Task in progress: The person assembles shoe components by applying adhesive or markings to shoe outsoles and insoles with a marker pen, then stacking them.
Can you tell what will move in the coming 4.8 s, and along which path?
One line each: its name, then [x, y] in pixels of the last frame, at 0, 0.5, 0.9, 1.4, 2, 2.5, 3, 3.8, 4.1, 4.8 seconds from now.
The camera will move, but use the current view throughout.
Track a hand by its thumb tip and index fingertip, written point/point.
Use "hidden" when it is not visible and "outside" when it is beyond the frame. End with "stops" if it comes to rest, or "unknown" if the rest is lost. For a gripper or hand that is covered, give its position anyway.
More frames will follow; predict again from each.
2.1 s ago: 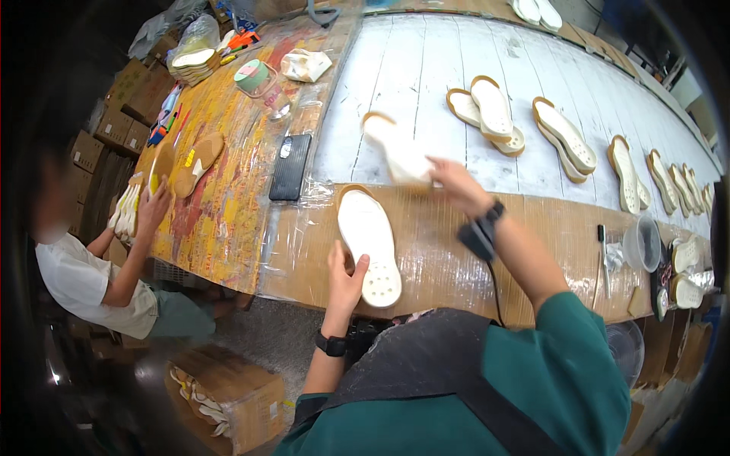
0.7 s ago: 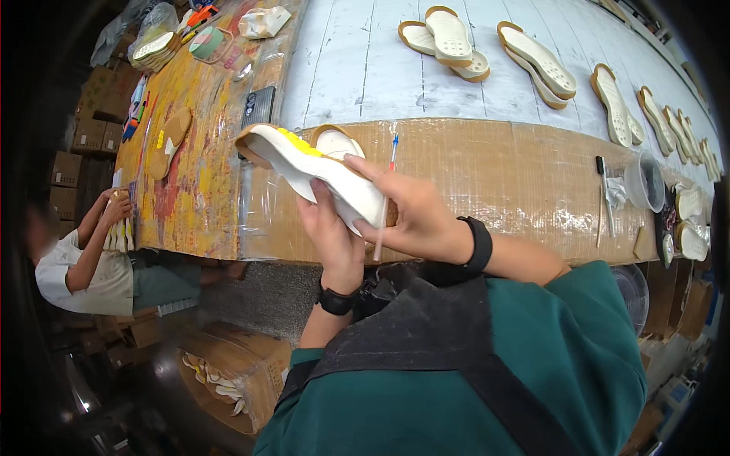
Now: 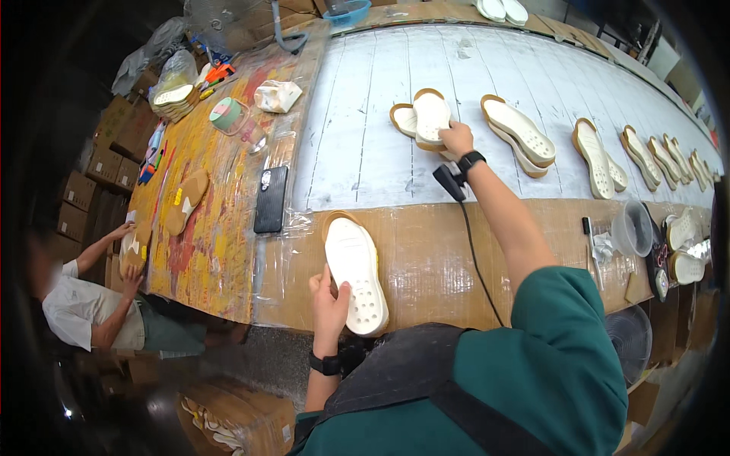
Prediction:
white shoe sole with tan tread: [355, 271] [337, 240] [337, 240] [337, 240] [337, 240] [337, 240] [337, 240] [337, 240] [337, 240] hidden
white shoe sole with tan tread: [431, 119] [393, 300] [395, 307] [351, 266] [358, 281] [352, 249] stops
white shoe sole with tan tread: [406, 120] [406, 120] [406, 120] [406, 120] [417, 132] [379, 270] [432, 311] [366, 289] [342, 298] hidden
white shoe sole with tan tread: [519, 129] [519, 129] [519, 129] [519, 129] [519, 129] [519, 129] [519, 129] [519, 129] [519, 129] [393, 280]
thin pen with blue tip: [421, 272] [443, 262] [440, 287] [433, 287] [450, 283] [462, 280] [468, 221] [459, 301] [475, 299] [502, 294]
left hand: [343, 283]/[327, 265] [358, 261]/[334, 232] [379, 302]/[357, 273] [355, 274]/[337, 251] [361, 293]/[320, 263] [357, 261]/[308, 229] [376, 263]/[369, 233] [339, 284]/[303, 257] [332, 287]/[337, 260] [385, 271]/[321, 216]
right hand: [438, 133]/[443, 129] [407, 257]/[399, 233] [421, 283]/[403, 284] [399, 330]/[393, 253] [442, 138]/[457, 126] [438, 284]/[421, 255] [441, 218]/[422, 216] [425, 358]/[416, 276] [502, 182]/[493, 168] [471, 304]/[453, 279]

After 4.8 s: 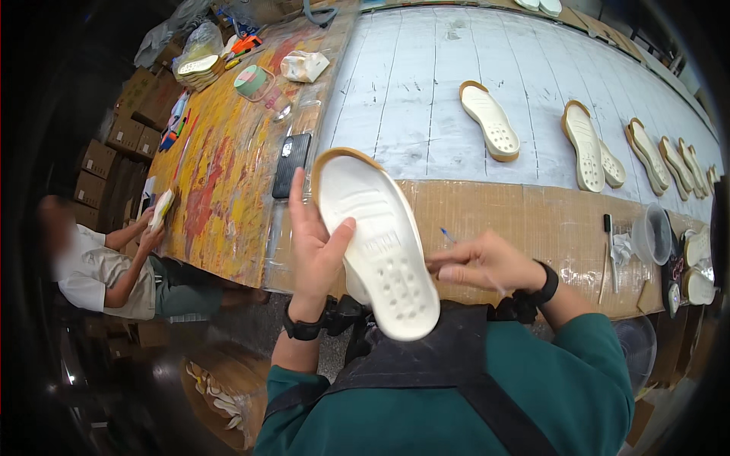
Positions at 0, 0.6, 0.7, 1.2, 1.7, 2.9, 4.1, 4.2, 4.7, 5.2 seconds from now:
white shoe sole with tan tread: hidden hidden hidden hidden hidden hidden hidden hidden [408, 275] [378, 275]
white shoe sole with tan tread: hidden hidden hidden hidden hidden hidden hidden hidden [399, 273] [363, 280]
white shoe sole with tan tread: [356, 287] [356, 287] [356, 287] [356, 287] hidden hidden hidden hidden [384, 269] [346, 280]
white shoe sole with tan tread: hidden hidden hidden hidden [381, 247] hidden hidden hidden [375, 267] [323, 284]
white shoe sole with tan tread: [376, 243] [377, 277] [371, 278] [343, 248] [350, 232] hidden [419, 257] [419, 257] [367, 268] [297, 287]
white shoe sole with tan tread: [490, 120] [490, 120] [490, 120] [490, 120] [485, 121] [469, 297] [311, 307] [277, 271] [353, 263] [268, 298]
thin pen with blue tip: [473, 261] [444, 281] [450, 285] [450, 268] [525, 139] hidden [473, 304] [498, 299] hidden hidden
left hand: [355, 223]/[306, 173] [371, 274]/[352, 240] [370, 278]/[345, 243] [297, 237]/[297, 211] [341, 227]/[332, 200] [399, 266]/[378, 206] [289, 265]/[303, 234] [255, 252]/[284, 231] [338, 247]/[345, 233] [278, 285]/[290, 271]
right hand: [440, 267]/[427, 242] [418, 292]/[393, 264] [411, 304]/[391, 273] [401, 330]/[395, 233] [485, 147]/[495, 133] [466, 178]/[442, 207] [426, 348]/[411, 269] [445, 310]/[424, 248] [396, 270]/[413, 220] [356, 267]/[354, 251]

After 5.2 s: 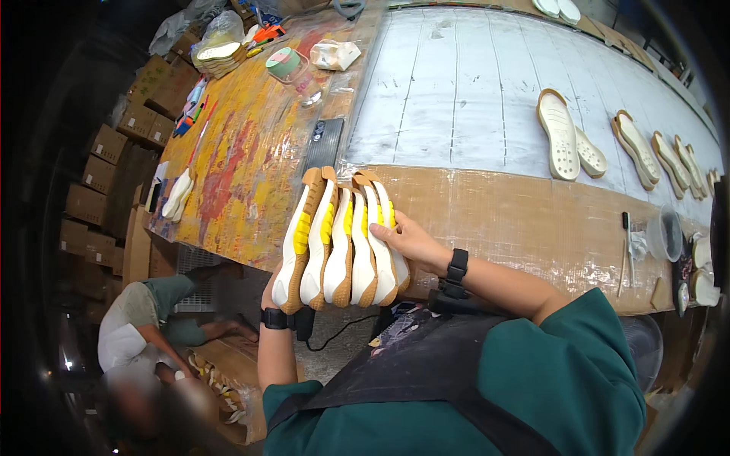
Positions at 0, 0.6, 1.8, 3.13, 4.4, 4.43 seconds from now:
white shoe sole with tan tread: [391, 239] [465, 210] [483, 172] [498, 153] [287, 196] [278, 188]
white shoe sole with tan tread: [379, 242] [452, 228] [462, 181] [476, 169] [296, 216] [286, 208]
white shoe sole with tan tread: [362, 246] [436, 233] [444, 189] [453, 182] [300, 226] [291, 219]
white shoe sole with tan tread: [341, 246] [419, 236] [425, 197] [430, 196] [306, 235] [296, 229]
white shoe sole with tan tread: [319, 242] [398, 235] [406, 206] [405, 211] [302, 249] [292, 242]
white shoe sole with tan tread: [297, 242] [380, 243] [384, 216] [375, 220] [301, 263] [293, 257]
thin pen with blue tip: hidden hidden hidden hidden [421, 223] [438, 216]
left hand: [299, 246]/[311, 235] [360, 235]/[391, 231] [414, 265]/[403, 216] [429, 262]/[401, 225] [303, 244]/[314, 224] [293, 239]/[306, 220]
right hand: [374, 226]/[371, 216] [462, 230]/[467, 196] [515, 186]/[494, 171] [480, 211]/[476, 171] [405, 251]/[384, 205] [418, 242]/[402, 196]

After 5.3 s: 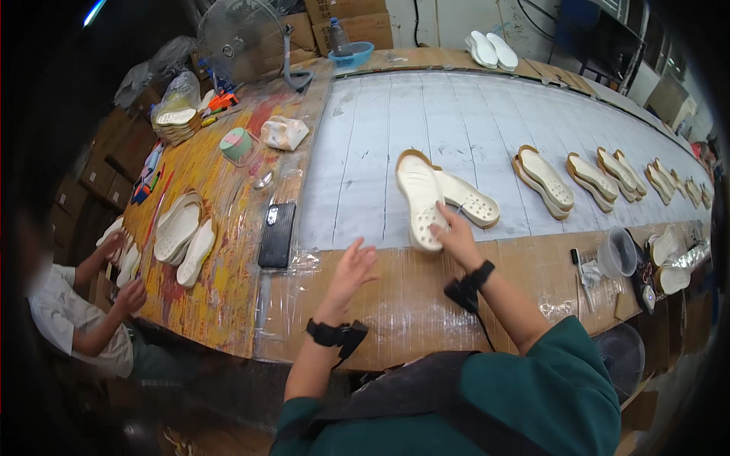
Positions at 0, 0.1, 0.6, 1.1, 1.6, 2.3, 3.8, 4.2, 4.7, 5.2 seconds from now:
white shoe sole with tan tread: [421, 199] [400, 247] [431, 323] [410, 331] [444, 330] [419, 329] [425, 340] [387, 313] [384, 296] [360, 309]
thin pen with blue tip: [415, 263] [421, 260] [450, 243] [455, 285] [467, 273] [453, 323] [469, 278] [436, 260] [443, 303] [439, 281]
left hand: [374, 257]/[369, 242] [375, 249]/[355, 232] [375, 265]/[386, 250] [368, 322]/[358, 298] [380, 325]/[373, 298] [400, 351]/[373, 317] [393, 350]/[387, 319] [378, 309]/[367, 288] [351, 282]/[354, 267] [352, 311]/[365, 297]
right hand: [432, 226]/[438, 205] [428, 268]/[423, 246] [434, 254]/[423, 259] [426, 303]/[419, 261] [434, 287]/[414, 279] [432, 340]/[410, 327] [433, 291]/[421, 272] [418, 288]/[401, 266] [414, 331]/[406, 272] [461, 217]/[451, 207]

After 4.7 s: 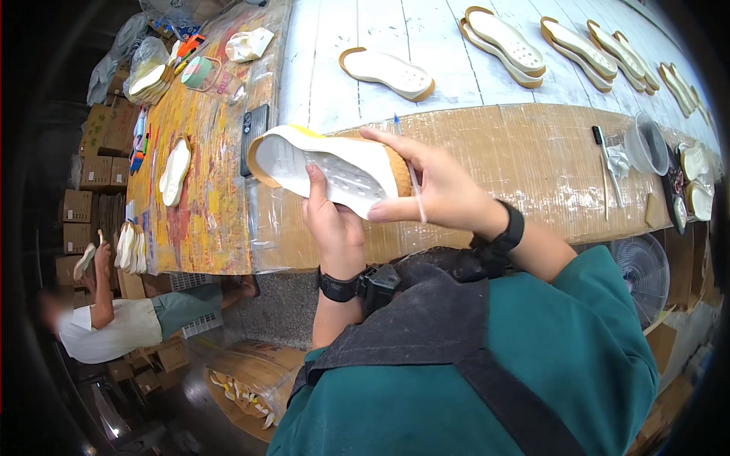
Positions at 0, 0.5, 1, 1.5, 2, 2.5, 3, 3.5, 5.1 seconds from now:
white shoe sole with tan tread: [331, 171] [331, 195] [349, 199] [310, 168] stops
white shoe sole with tan tread: [388, 73] [388, 73] [347, 116] [383, 211] [372, 208] [332, 192] [354, 204] [375, 242] [375, 242]
white shoe sole with tan tread: [505, 42] [505, 42] [505, 42] [505, 42] [505, 42] [505, 42] [469, 39] [368, 185] [352, 171]
thin pen with blue tip: [411, 171] [404, 145] [399, 122] [393, 102] [426, 198] [413, 211] [443, 189] [468, 170] [430, 176]
left hand: [311, 165]/[319, 150] [328, 198]/[343, 181] [326, 180]/[301, 175] [331, 161]/[340, 141] [373, 215]/[346, 192] [313, 188]/[340, 172] [342, 209]/[320, 191] [329, 167]/[287, 151] [327, 179]/[340, 166]
right hand: [375, 210]/[359, 139] [440, 75]/[429, 68] [398, 135]/[394, 114] [386, 119]/[370, 121] [398, 230]/[375, 192] [392, 251]/[366, 186] [496, 48]/[506, 45] [445, 195]/[426, 167] [403, 200]/[387, 137]

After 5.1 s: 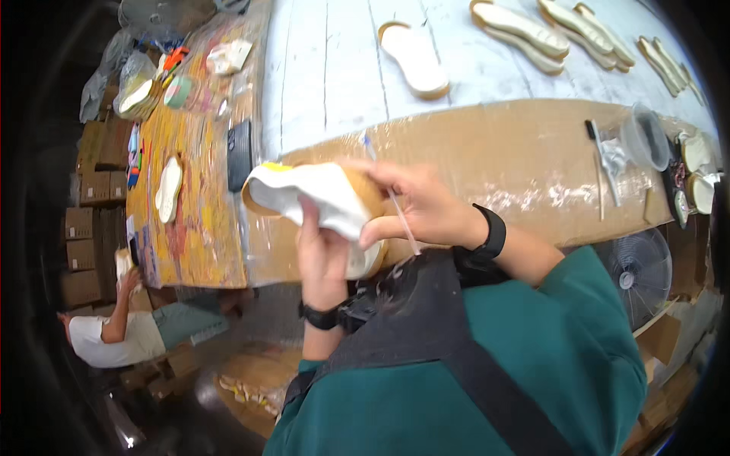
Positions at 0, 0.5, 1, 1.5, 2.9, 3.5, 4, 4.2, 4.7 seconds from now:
white shoe sole with tan tread: [316, 196] [329, 228] [335, 252] [343, 285] [343, 285] hidden hidden hidden hidden
white shoe sole with tan tread: [414, 59] [410, 61] [343, 248] [357, 250] [334, 236] [337, 293] stops
white shoe sole with tan tread: [521, 28] [521, 28] [521, 28] [521, 28] [492, 28] [264, 233] [317, 298] [309, 297] [274, 319]
thin pen with blue tip: [392, 196] [461, 59] [403, 190] hidden hidden [468, 210] [414, 131] [419, 154] [432, 223]
left hand: [301, 199]/[316, 182] [308, 232]/[305, 217] [299, 205]/[274, 176] [327, 229]/[290, 188] [326, 245]/[313, 219] [283, 224]/[244, 190] [253, 209]/[257, 170] [306, 243]/[277, 198] [309, 247]/[270, 209]
right hand: [366, 222]/[348, 160] [421, 75]/[432, 68] [396, 199]/[373, 182] [381, 194]/[362, 194] [532, 35]/[541, 35] [426, 200]/[404, 176] [312, 132]/[318, 152] [381, 208]/[353, 194] [400, 296]/[339, 183]

